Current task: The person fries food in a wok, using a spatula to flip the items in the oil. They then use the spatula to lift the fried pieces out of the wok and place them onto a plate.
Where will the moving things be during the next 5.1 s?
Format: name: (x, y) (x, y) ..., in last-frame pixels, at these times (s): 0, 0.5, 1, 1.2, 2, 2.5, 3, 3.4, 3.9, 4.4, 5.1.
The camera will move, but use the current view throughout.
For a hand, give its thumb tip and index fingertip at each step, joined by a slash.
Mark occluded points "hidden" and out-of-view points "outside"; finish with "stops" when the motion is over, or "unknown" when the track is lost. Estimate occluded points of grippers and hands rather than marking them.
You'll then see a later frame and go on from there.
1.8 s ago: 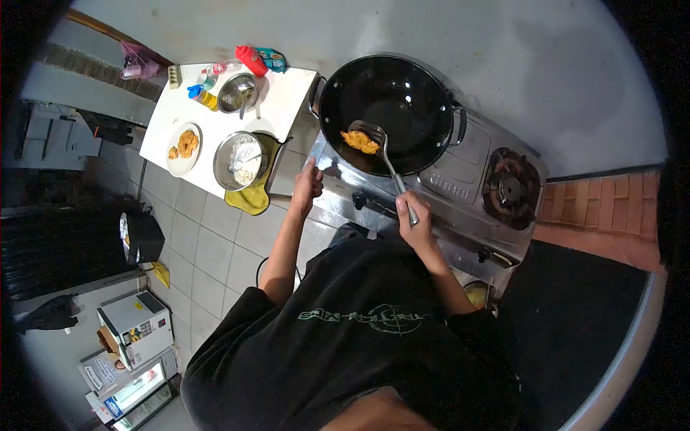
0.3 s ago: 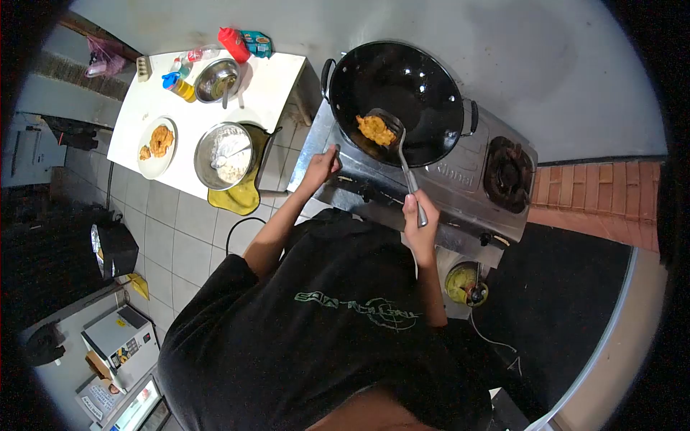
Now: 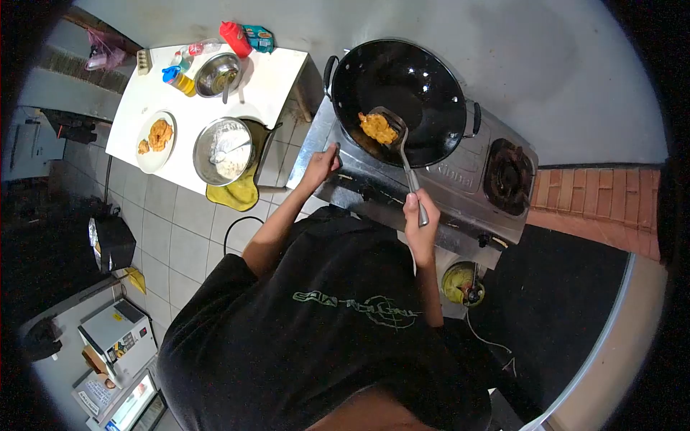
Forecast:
golden fried fritter: (377, 128) (377, 127) (375, 126) (373, 126) (377, 133) (378, 133) (375, 126) (375, 124) (375, 125) (364, 112) (378, 127)
right hand: (411, 192)/(410, 205) (416, 185)/(414, 202) (413, 184)/(413, 199) (409, 186)/(412, 200) (413, 203)/(413, 211) (416, 201)/(414, 210) (438, 181)/(432, 200) (446, 172)/(439, 192) (441, 176)/(434, 196) (429, 163)/(424, 182) (443, 173)/(442, 190)

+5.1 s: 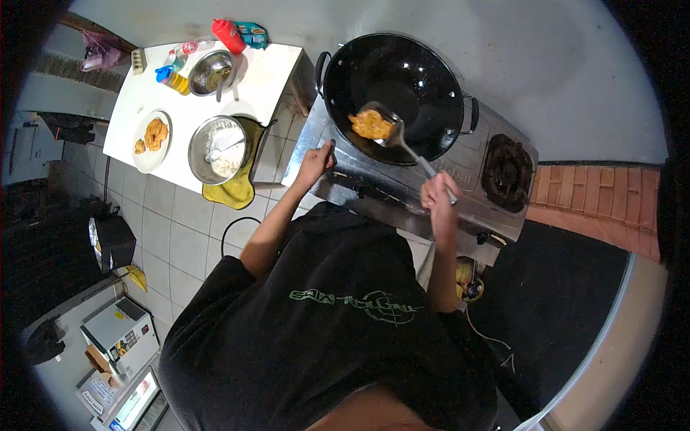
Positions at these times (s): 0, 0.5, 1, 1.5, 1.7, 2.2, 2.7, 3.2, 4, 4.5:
metal slotted spatula: (410, 151) (418, 149) (405, 141) (401, 144) (404, 155) (394, 152) stops
right hand: (438, 172)/(437, 190) (450, 173)/(446, 189) (432, 158)/(429, 177) (429, 164)/(426, 183) (440, 180)/(431, 199) (420, 189)/(409, 203) (417, 186)/(407, 200) (418, 186)/(407, 201) (416, 188)/(411, 205) (416, 188)/(411, 205)

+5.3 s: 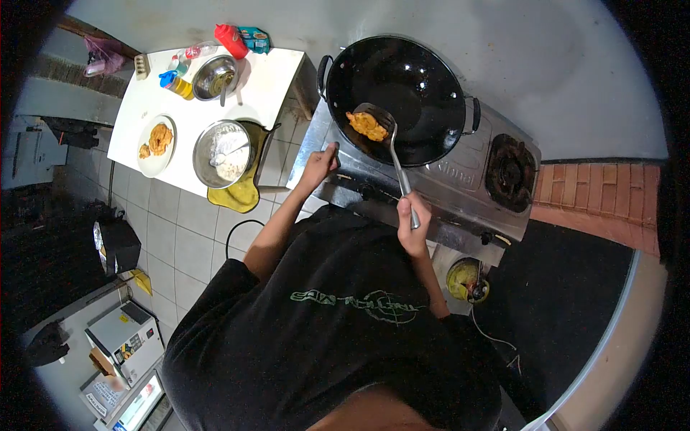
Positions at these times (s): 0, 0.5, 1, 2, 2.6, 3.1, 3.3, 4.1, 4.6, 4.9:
metal slotted spatula: (394, 154) (393, 157) (393, 167) (395, 171) (407, 154) (409, 145) (411, 146) (411, 151) (410, 154) (432, 136)
golden fried fritter: (367, 126) (367, 128) (368, 136) (369, 143) (368, 137) (366, 137) (366, 138) (368, 132) (371, 130) (402, 105)
right hand: (405, 196)/(405, 206) (397, 200)/(399, 206) (390, 216)/(394, 218) (391, 220)/(396, 221) (428, 177)/(423, 197) (443, 152)/(439, 174) (451, 154)/(446, 175) (444, 177)/(438, 195) (438, 183)/(432, 199) (463, 172)/(454, 189)

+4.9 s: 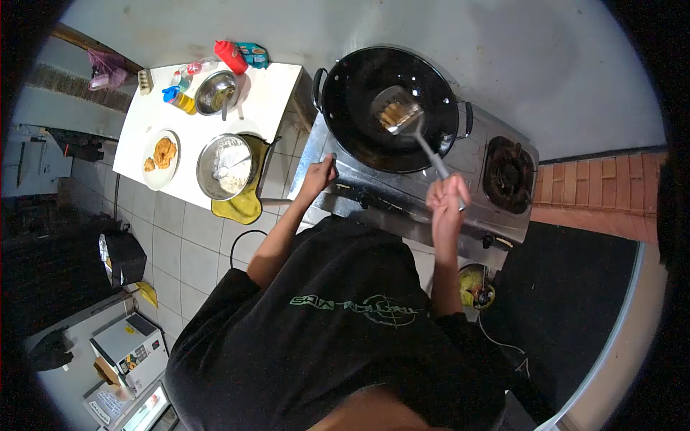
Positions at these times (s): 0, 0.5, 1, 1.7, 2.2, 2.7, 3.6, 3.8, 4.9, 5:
metal slotted spatula: (423, 141) (440, 121) (437, 104) (405, 133) (395, 155) (407, 165) (427, 164) (417, 165) (397, 156) (397, 158)
golden fried fritter: (394, 113) (390, 115) (391, 111) (365, 119) (368, 128) (379, 138) (395, 140) (389, 139) (374, 128) (376, 129)
left hand: (330, 151)/(327, 177) (330, 150)/(327, 178) (331, 151)/(326, 179) (328, 152)/(327, 180) (330, 153)/(327, 180) (328, 166)/(330, 171) (342, 170)/(335, 161) (335, 169)/(327, 163) (327, 165)/(316, 157) (327, 166)/(316, 157)
right hand: (455, 174)/(447, 192) (449, 128)/(450, 137) (450, 78)/(449, 92) (429, 130)/(418, 132) (419, 177)/(411, 176) (431, 190)/(423, 188) (448, 188)/(441, 185) (435, 194)/(429, 190) (414, 185)/(407, 184) (412, 188)/(407, 187)

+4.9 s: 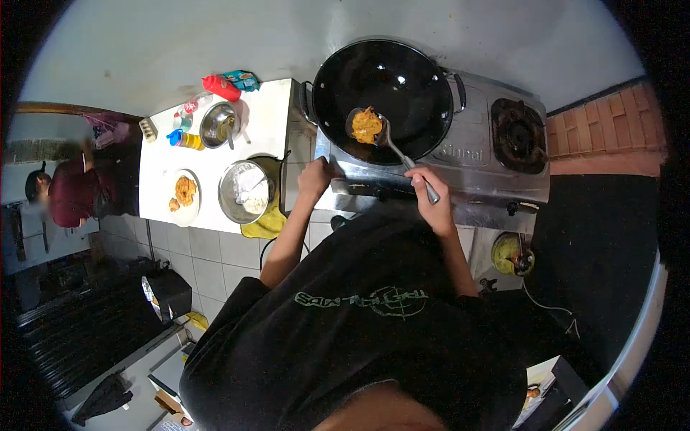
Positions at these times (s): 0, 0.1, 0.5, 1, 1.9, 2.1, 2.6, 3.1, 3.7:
metal slotted spatula: (395, 149) (394, 150) (400, 158) (398, 161) (396, 161) (394, 161) (393, 158) (409, 154) (430, 145)
golden fried fritter: (367, 126) (368, 127) (374, 134) (374, 135) (372, 136) (370, 135) (367, 132) (383, 131) (394, 132)
right hand: (417, 173)/(411, 173) (416, 177)/(411, 177) (419, 195)/(415, 191) (416, 197)/(412, 194) (413, 202)/(410, 197) (409, 202)/(406, 198) (410, 198)/(408, 195) (431, 189)/(429, 188) (459, 166)/(459, 170)

